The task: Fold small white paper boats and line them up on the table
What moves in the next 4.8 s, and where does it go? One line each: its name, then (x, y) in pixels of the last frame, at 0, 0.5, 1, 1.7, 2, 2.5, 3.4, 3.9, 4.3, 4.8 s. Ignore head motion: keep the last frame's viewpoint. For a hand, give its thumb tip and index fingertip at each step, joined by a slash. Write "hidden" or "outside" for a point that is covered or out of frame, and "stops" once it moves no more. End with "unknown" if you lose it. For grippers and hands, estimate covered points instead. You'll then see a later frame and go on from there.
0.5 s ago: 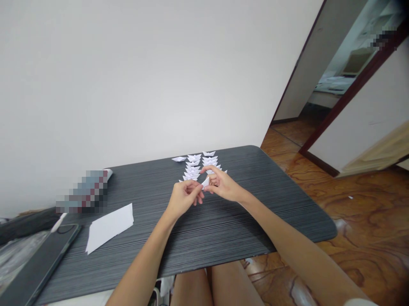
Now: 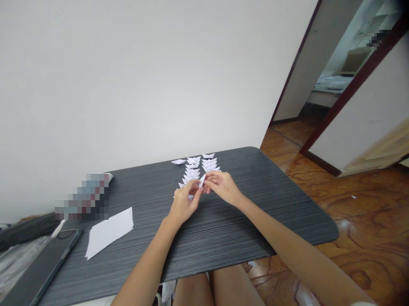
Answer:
left hand: (203, 190)/(202, 184) (203, 190)/(202, 180) (203, 191)/(202, 181) (200, 184)/(202, 183) (202, 186)/(203, 184) (205, 188)/(207, 190) (207, 191)/(206, 199) (200, 188)/(202, 189) stops
right hand: (202, 183)/(203, 181) (202, 187)/(200, 184) (202, 187)/(199, 185) (206, 184)/(200, 185) (205, 185)/(200, 182) (203, 184)/(203, 186) (203, 186)/(205, 188) (204, 186)/(205, 190) (204, 186)/(207, 191) (205, 184)/(210, 189)

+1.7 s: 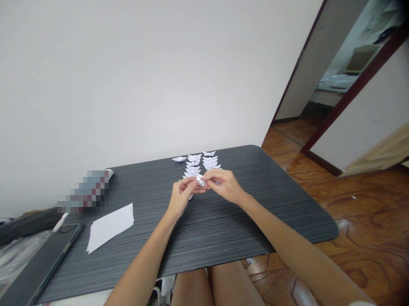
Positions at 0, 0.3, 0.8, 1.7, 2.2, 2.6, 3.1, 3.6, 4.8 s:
left hand: (200, 181)/(202, 180) (203, 183)/(204, 182) (205, 185)/(207, 187) (207, 188)/(207, 196) (201, 185)/(203, 187) (201, 186)/(202, 188) (198, 185)/(201, 187) (201, 184)/(202, 187) (193, 181)/(196, 184)
right hand: (206, 181)/(201, 182) (205, 182)/(201, 179) (203, 182)/(203, 183) (204, 183)/(206, 185) (204, 183)/(205, 187) (204, 183)/(207, 188) (205, 181)/(210, 186) (204, 184)/(204, 185) (204, 178)/(204, 180)

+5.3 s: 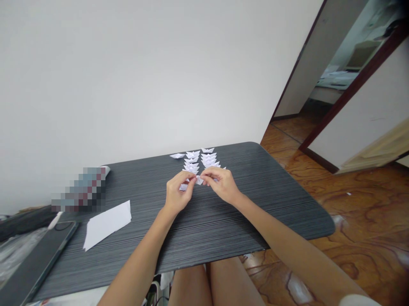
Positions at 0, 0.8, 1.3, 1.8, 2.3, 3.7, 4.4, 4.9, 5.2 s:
small white origami paper boat: (199, 180) (198, 181) (199, 181) (198, 177) (200, 179) (202, 186) stops
left hand: (195, 180)/(197, 181) (195, 182)/(198, 184) (196, 180)/(197, 182) (197, 177)/(197, 172) (198, 176)/(198, 175) (201, 182)/(201, 180) (199, 188)/(200, 187) stops
right hand: (202, 177)/(201, 179) (202, 178)/(200, 180) (201, 178)/(201, 179) (201, 174)/(202, 175) (202, 179)/(202, 178) (201, 182)/(201, 182) (201, 188)/(201, 187) stops

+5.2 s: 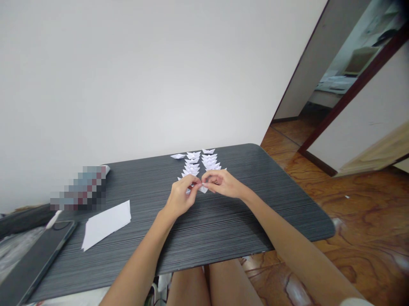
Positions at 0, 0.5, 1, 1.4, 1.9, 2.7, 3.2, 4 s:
small white origami paper boat: (203, 188) (203, 187) (204, 185) (202, 183) (202, 183) (199, 180) stops
left hand: (200, 185)/(201, 187) (198, 185)/(201, 186) (200, 186)/(201, 184) (202, 183)/(202, 187) (200, 182)/(202, 187) (203, 183)/(198, 174) stops
right hand: (204, 186)/(204, 185) (204, 185)/(203, 185) (204, 184)/(203, 183) (203, 181)/(204, 182) (203, 179)/(204, 181) (202, 180)/(202, 174) (201, 182)/(200, 174) (201, 182)/(197, 179)

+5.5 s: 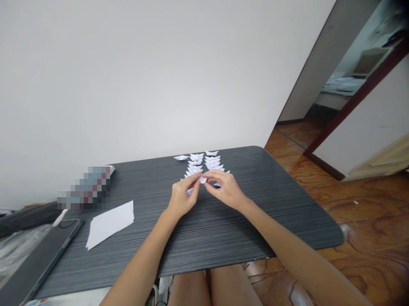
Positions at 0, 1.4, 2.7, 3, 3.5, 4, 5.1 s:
left hand: (201, 185)/(204, 176) (201, 185)/(203, 175) (201, 185)/(203, 176) (199, 185)/(202, 176) (199, 185)/(203, 177) (202, 185)/(204, 178) (199, 183)/(203, 184)

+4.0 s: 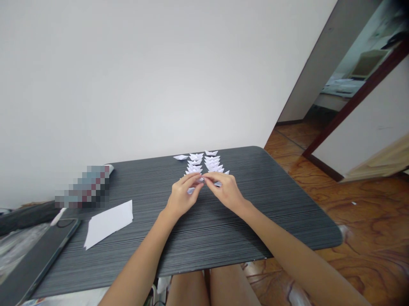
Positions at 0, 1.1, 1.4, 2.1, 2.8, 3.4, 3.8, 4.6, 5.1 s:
left hand: (201, 185)/(204, 177) (199, 183)/(202, 184) (198, 182)/(203, 184) (192, 176)/(195, 177) (197, 184)/(203, 182) (199, 185)/(203, 183) (198, 185)/(199, 174) (196, 180)/(196, 178) (196, 180)/(198, 179)

